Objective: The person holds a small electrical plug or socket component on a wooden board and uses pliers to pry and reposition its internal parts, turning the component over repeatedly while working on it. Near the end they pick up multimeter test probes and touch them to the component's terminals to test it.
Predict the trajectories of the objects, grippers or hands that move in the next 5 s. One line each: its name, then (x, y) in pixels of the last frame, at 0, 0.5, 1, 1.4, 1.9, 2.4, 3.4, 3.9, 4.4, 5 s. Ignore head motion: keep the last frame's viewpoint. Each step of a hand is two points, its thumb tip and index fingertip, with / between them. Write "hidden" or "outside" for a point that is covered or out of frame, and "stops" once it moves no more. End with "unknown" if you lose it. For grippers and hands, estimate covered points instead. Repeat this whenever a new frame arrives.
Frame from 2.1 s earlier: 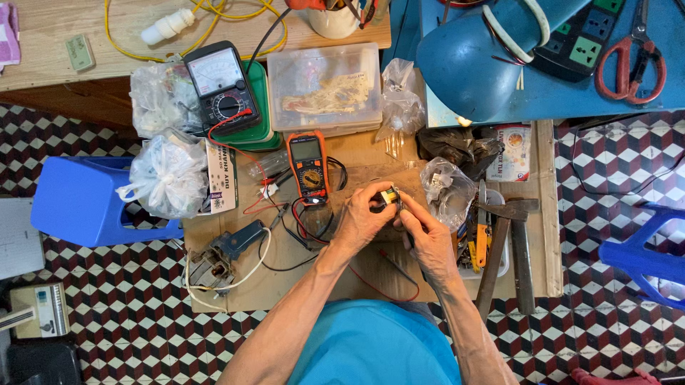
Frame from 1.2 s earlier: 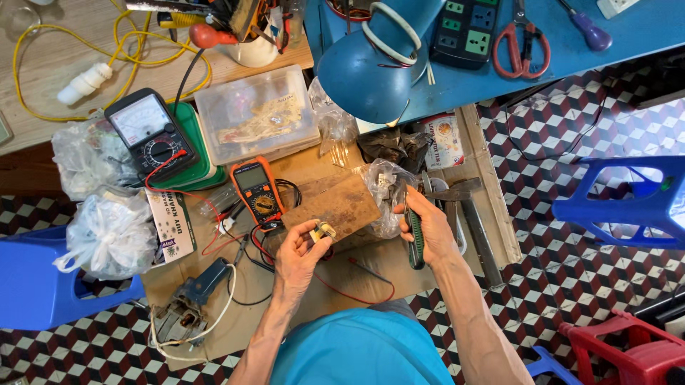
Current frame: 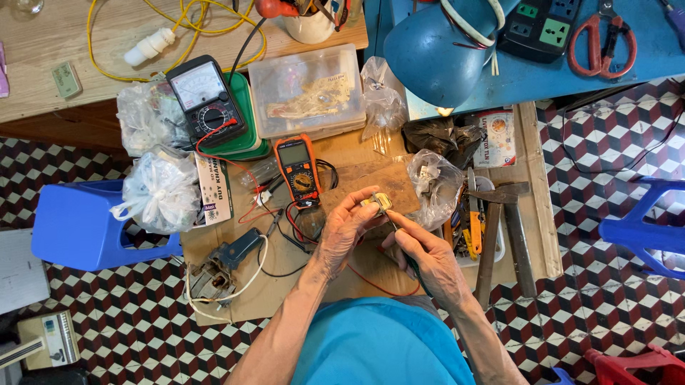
green-handled hand tool: (409, 257) (410, 244) (410, 240) (411, 239) (415, 247) (416, 251) (408, 239) (415, 249) (414, 251) (416, 241)
left hand: (371, 207)/(377, 190) (371, 207)/(377, 193) (371, 206)/(386, 202) (383, 222)/(380, 190) (388, 221)/(381, 189) (387, 221)/(379, 191) (361, 201)/(372, 186) (384, 215)/(378, 184) (376, 211)/(378, 188) (374, 206)/(379, 193)

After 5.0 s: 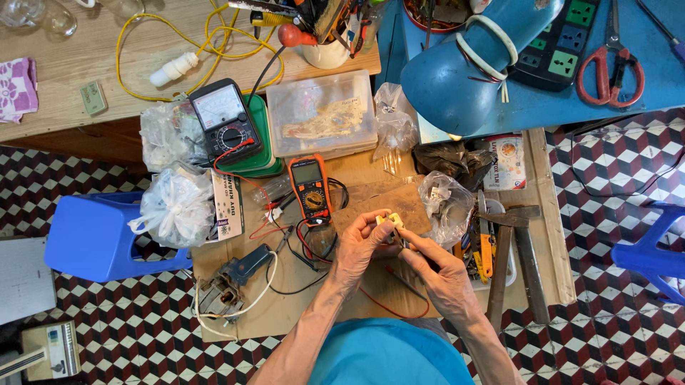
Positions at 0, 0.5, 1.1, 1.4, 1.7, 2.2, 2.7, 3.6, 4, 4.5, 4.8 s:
green-handled hand tool: (426, 262) (424, 276) (423, 278) (421, 276) (420, 277) (418, 270) (423, 262) (467, 265) (427, 281) (423, 284) (422, 284)
left hand: (385, 226)/(390, 212) (383, 221)/(388, 213) (386, 222)/(389, 209) (385, 221)/(388, 207) (382, 221)/(386, 205) (385, 223)/(386, 207) (383, 223)/(391, 217) (367, 216)/(381, 207) (396, 235)/(392, 206) (388, 227)/(387, 207) (382, 226)/(384, 208)
right hand: (406, 258)/(401, 232) (412, 254)/(402, 229) (412, 255)/(404, 231) (412, 255)/(405, 230) (409, 256)/(403, 229) (407, 255)/(400, 231) (407, 259)/(401, 233) (466, 231)/(463, 213) (423, 248)/(410, 223) (416, 252)/(406, 230) (414, 254)/(402, 232)

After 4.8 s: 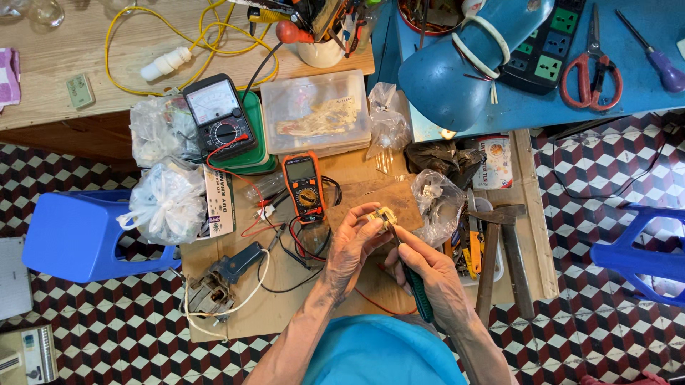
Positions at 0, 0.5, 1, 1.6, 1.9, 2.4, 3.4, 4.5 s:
small cream and yellow electrical component: (384, 217) (384, 217) (385, 219) (382, 222) (383, 227) (382, 231) (387, 226) (386, 227)
green-handled hand tool: (414, 280) (402, 267) (406, 269) (408, 271) (406, 276) (405, 279) (409, 274) (413, 282)
left hand: (375, 222)/(377, 206) (371, 219)/(380, 205) (368, 218)/(381, 204) (364, 216)/(382, 207) (368, 221)/(382, 210) (367, 222)/(381, 212) (375, 221)/(388, 216) (391, 241)/(385, 217)
right hand: (406, 250)/(395, 229) (393, 261)/(390, 226) (387, 267)/(396, 229) (389, 271)/(401, 252) (387, 276)/(397, 256) (384, 280)/(395, 259) (403, 255)/(396, 233) (409, 252)/(399, 232)

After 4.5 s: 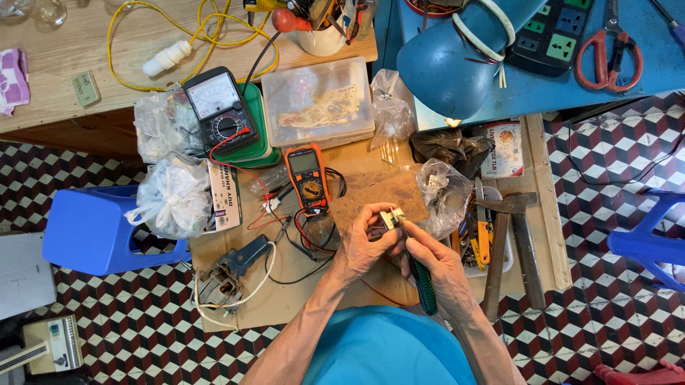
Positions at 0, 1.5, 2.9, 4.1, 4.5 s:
green-handled hand tool: (420, 274) (419, 267) (463, 247) (409, 253) (407, 259)
left hand: (397, 233)/(391, 209) (402, 227)/(392, 204) (373, 215)/(380, 198) stops
right hand: (415, 244)/(405, 223) (411, 236)/(404, 218) (460, 209)/(446, 208) (399, 253)/(394, 226) (401, 248)/(394, 225)

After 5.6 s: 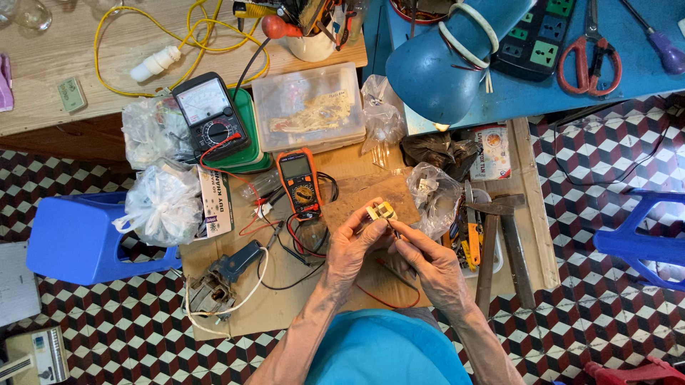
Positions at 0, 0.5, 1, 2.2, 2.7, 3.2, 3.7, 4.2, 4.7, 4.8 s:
small cream and yellow electrical component: (381, 212) (380, 209) (384, 213) (387, 218) (385, 213) (379, 213) (374, 217) stops
green-handled hand tool: (413, 255) (416, 273) (410, 263) (414, 259) (415, 266) (438, 282) (452, 260) (407, 260) (395, 273) (395, 273)
left hand: (379, 224)/(381, 200) (375, 220)/(380, 203) (377, 221)/(387, 207) (369, 212)/(388, 216) (385, 222)/(383, 201) (382, 217)/(378, 200) (354, 211)/(371, 202) (353, 208)/(379, 206) stops
right hand: (402, 248)/(393, 225) (405, 246)/(392, 222) (405, 249)/(395, 224) (406, 250)/(397, 225) (407, 248)/(399, 225) (432, 250)/(419, 228) (450, 226)/(457, 207) (403, 263)/(395, 235) (377, 276)/(375, 248) (377, 276)/(375, 248)

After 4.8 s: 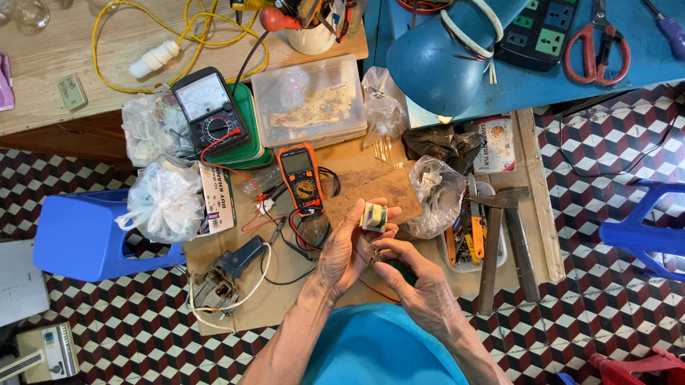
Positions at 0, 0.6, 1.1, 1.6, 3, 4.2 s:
small cream and yellow electrical component: (374, 217) (385, 219) (382, 217) (384, 217) (391, 219) (382, 214)
green-handled hand tool: (398, 267) (412, 281) (414, 278) (412, 281) (418, 283) (464, 244)
left hand: (354, 203)/(382, 201) (373, 216)/(384, 202) (389, 235)/(379, 201) (390, 235)/(380, 206) (397, 238)/(385, 209) (390, 233)/(377, 205)
right hand: (380, 271)/(378, 243) (409, 242)/(397, 215) (408, 239)/(395, 217) (404, 242)/(393, 220) (411, 248)/(400, 227) (462, 208)/(454, 194)

